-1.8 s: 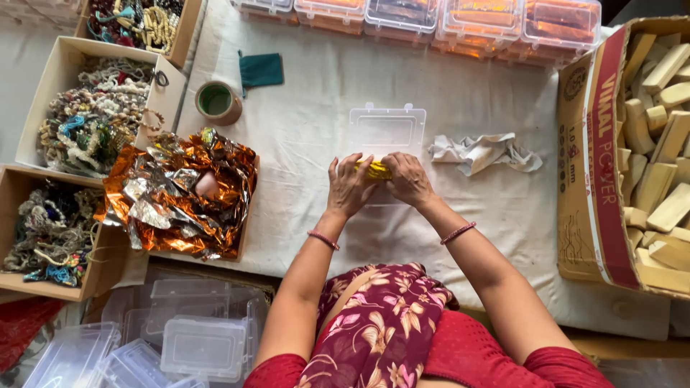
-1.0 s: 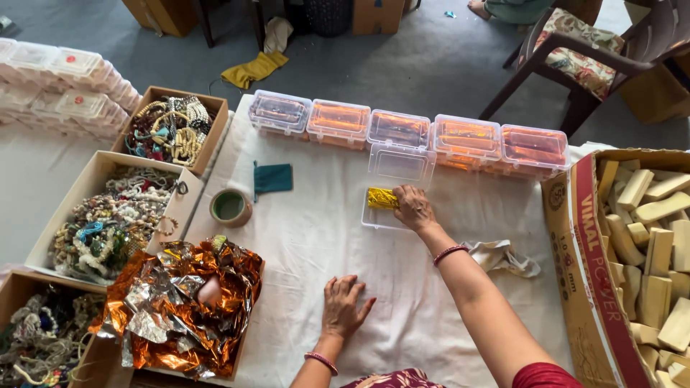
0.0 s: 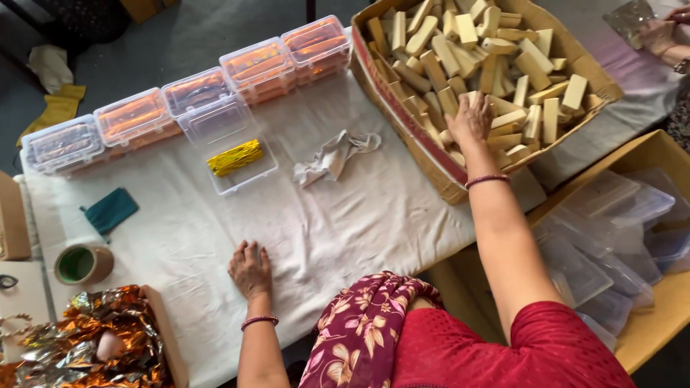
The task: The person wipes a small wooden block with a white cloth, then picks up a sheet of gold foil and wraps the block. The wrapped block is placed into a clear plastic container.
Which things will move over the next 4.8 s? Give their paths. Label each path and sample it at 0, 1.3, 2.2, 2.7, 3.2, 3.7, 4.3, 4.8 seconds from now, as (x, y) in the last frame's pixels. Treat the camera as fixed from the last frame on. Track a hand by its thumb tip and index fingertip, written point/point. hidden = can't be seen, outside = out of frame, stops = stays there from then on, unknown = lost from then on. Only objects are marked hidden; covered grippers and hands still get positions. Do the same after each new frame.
white wiping cloth: (334, 156) (334, 156) (334, 156) (334, 156) (313, 192) (285, 233) (281, 221) (298, 195)
small wooden block: hidden hidden (349, 186) (305, 239) (316, 238) (311, 241) (304, 245) (287, 236)
left hand: (264, 247)/(254, 241) (280, 263)/(257, 253) (293, 270)/(273, 247) (293, 272)/(256, 250) (307, 247)/(295, 229) (300, 226)/(299, 214) (294, 230)/(302, 225) (296, 226)/(301, 228)
right hand: (448, 116)/(464, 94) (444, 133)/(437, 126) (351, 188)/(339, 180) (291, 223)/(282, 190) (321, 198)/(319, 188) (302, 235)/(300, 221) (292, 217)/(294, 215) (299, 200)/(300, 196)

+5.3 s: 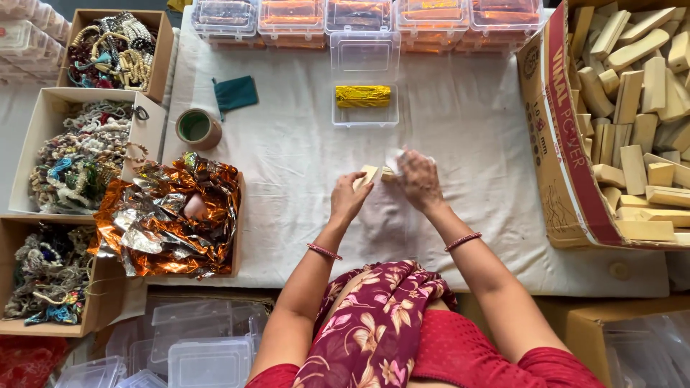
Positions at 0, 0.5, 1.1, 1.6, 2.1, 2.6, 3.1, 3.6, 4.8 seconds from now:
white wiping cloth: (400, 160) (380, 177) (387, 164) (393, 166) (397, 160) (403, 179) (406, 158) (404, 158) (421, 155)
small wooden block: (367, 177) (350, 174) (350, 174) (350, 174) (350, 174) (356, 167) (392, 177) (386, 191) (385, 184)
small wooden block: (388, 174) (386, 194) (384, 211) (378, 196) (378, 189) (394, 178) (412, 182) (431, 186) hidden
left hand: (373, 184)/(365, 175) (379, 177)/(366, 168) (372, 181)/(390, 178) (369, 174)/(384, 169) (377, 180)/(381, 166) (355, 180)/(357, 156) (388, 178)/(396, 169) (384, 174)/(395, 168) (379, 181)/(383, 174)
right hand: (398, 170)/(403, 152) (381, 184)/(386, 168) (384, 175)/(380, 160) (390, 163)/(385, 157) (399, 161)/(401, 152) (393, 188)/(398, 176) (405, 154)/(404, 149) (398, 162)/(397, 152) (407, 163)/(404, 156)

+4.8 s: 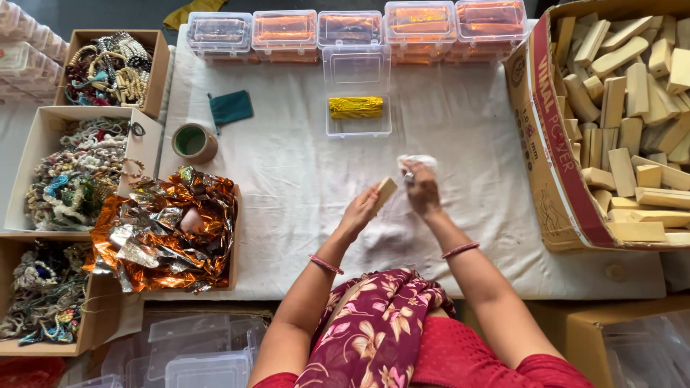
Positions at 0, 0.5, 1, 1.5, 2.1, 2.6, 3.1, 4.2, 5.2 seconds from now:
white wiping cloth: (416, 164) (399, 191) (387, 197) (394, 177) (399, 174) (399, 185) (381, 195) (401, 198) (386, 191)
small wooden block: (383, 194) (353, 191) (353, 191) (353, 191) (353, 191) (350, 186) (366, 184) (364, 188) hidden
small wooden block: hidden hidden hidden hidden (389, 205) (387, 225) (387, 225) (387, 225) hidden
left hand: (377, 191)/(380, 184) (383, 185)/(389, 186) (376, 188)/(389, 185) (379, 183)/(392, 179) (388, 186)/(392, 183) (363, 197)/(353, 173) (372, 202)/(363, 175) (359, 182)/(368, 179) (370, 186)/(389, 179)
right hand: (403, 173)/(400, 166) (391, 197)/(394, 183) (378, 184)/(377, 169) (381, 184)/(389, 164) (397, 178)/(399, 168) (395, 187)/(395, 173) (378, 195)/(377, 184) (392, 220)/(388, 200) (366, 195)/(371, 167)

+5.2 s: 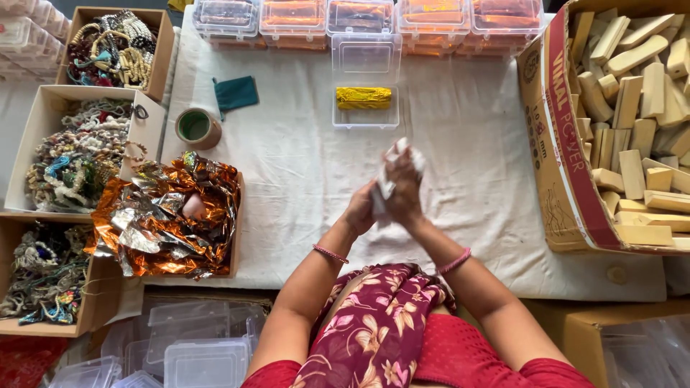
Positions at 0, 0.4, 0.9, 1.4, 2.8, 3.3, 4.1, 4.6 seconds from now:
white wiping cloth: (392, 181) (388, 193) (386, 188) (377, 189) (393, 169) (396, 161) (381, 177) (371, 204)
small wooden block: hidden hidden (366, 168) (365, 159) (384, 196) (388, 195) (378, 204) (372, 179)
left hand: (376, 175)/(395, 169) (378, 178)/(392, 172) (362, 168)/(365, 162) (355, 161)/(375, 153) (384, 171)/(394, 158) (382, 180)/(396, 174) (371, 173)/(387, 166) (365, 183)/(372, 177)
right hand: (372, 184)/(378, 155) (368, 197)/(370, 174) (371, 199)/(367, 182) (360, 204)/(357, 182) (393, 148)/(392, 139) (390, 152)/(389, 143) (376, 168)/(383, 143) (370, 213)/(356, 197)

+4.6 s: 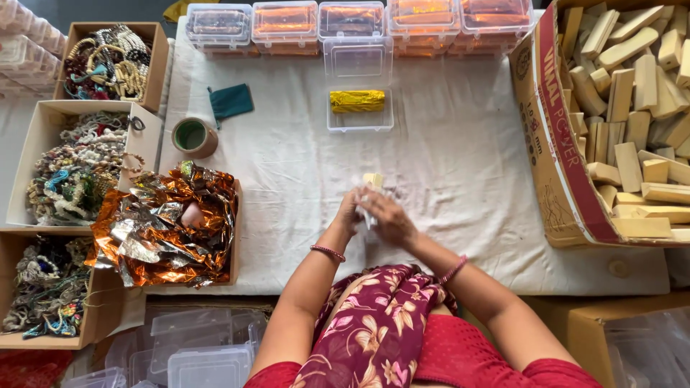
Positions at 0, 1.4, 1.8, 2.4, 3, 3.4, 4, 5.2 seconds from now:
white wiping cloth: (372, 208) (373, 176) (371, 177) (410, 151) (371, 176) (376, 177) (374, 178) (399, 168)
small wooden block: (372, 183) (361, 191) (364, 202) (365, 193) (362, 184) (360, 178) (361, 195) (376, 201)
small wooden block: hidden (397, 161) (397, 161) (397, 161) (397, 161) (397, 161) (397, 161) (394, 203)
right hand: (371, 218)/(356, 202) (373, 179)/(376, 162) (360, 188)/(368, 162) (396, 158)/(407, 138) (359, 197)/(369, 168) (359, 216)/(364, 183) (377, 179)/(379, 164) (398, 166)/(397, 157)

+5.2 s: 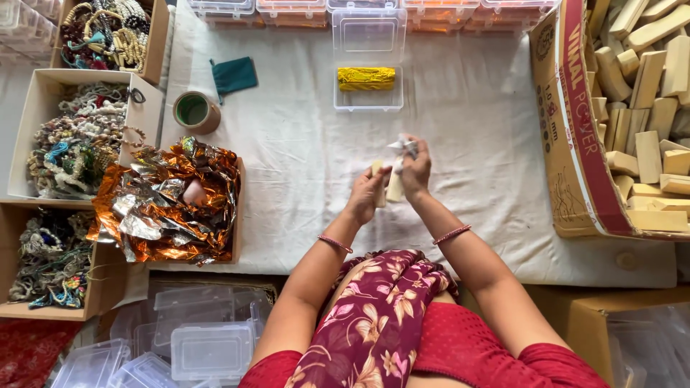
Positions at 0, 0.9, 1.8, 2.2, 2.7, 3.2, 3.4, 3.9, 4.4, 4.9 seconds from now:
white wiping cloth: (403, 150) (385, 171) (403, 166) (402, 166) (400, 180) (390, 186) (398, 179) (396, 174) (400, 166) (405, 160)
small wooden block: (378, 183) (378, 196) (370, 180) (370, 180) (375, 172) (376, 176) (371, 181) (375, 182) (386, 186) (386, 172)
small wooden block: (396, 185) (395, 215) (394, 201) (395, 197) (393, 196) (390, 195) (389, 195) (389, 195) (397, 193) (395, 174)
left hand: (380, 170)/(387, 165) (379, 173)/(391, 169) (393, 175)/(403, 165) (400, 177)/(402, 176) (378, 184)/(371, 161) (384, 175)/(374, 166) (373, 173)/(375, 171) (371, 174)/(378, 170) (382, 177)/(389, 168) (393, 191)/(388, 160)
right hand: (402, 148)/(401, 137) (384, 153)/(387, 144) (410, 153)/(418, 131) (413, 151)/(408, 151) (382, 194)/(397, 170) (385, 193)/(392, 170) (392, 189)/(402, 168) (387, 184)/(401, 164) (398, 173)/(403, 160) (411, 170)/(413, 150)

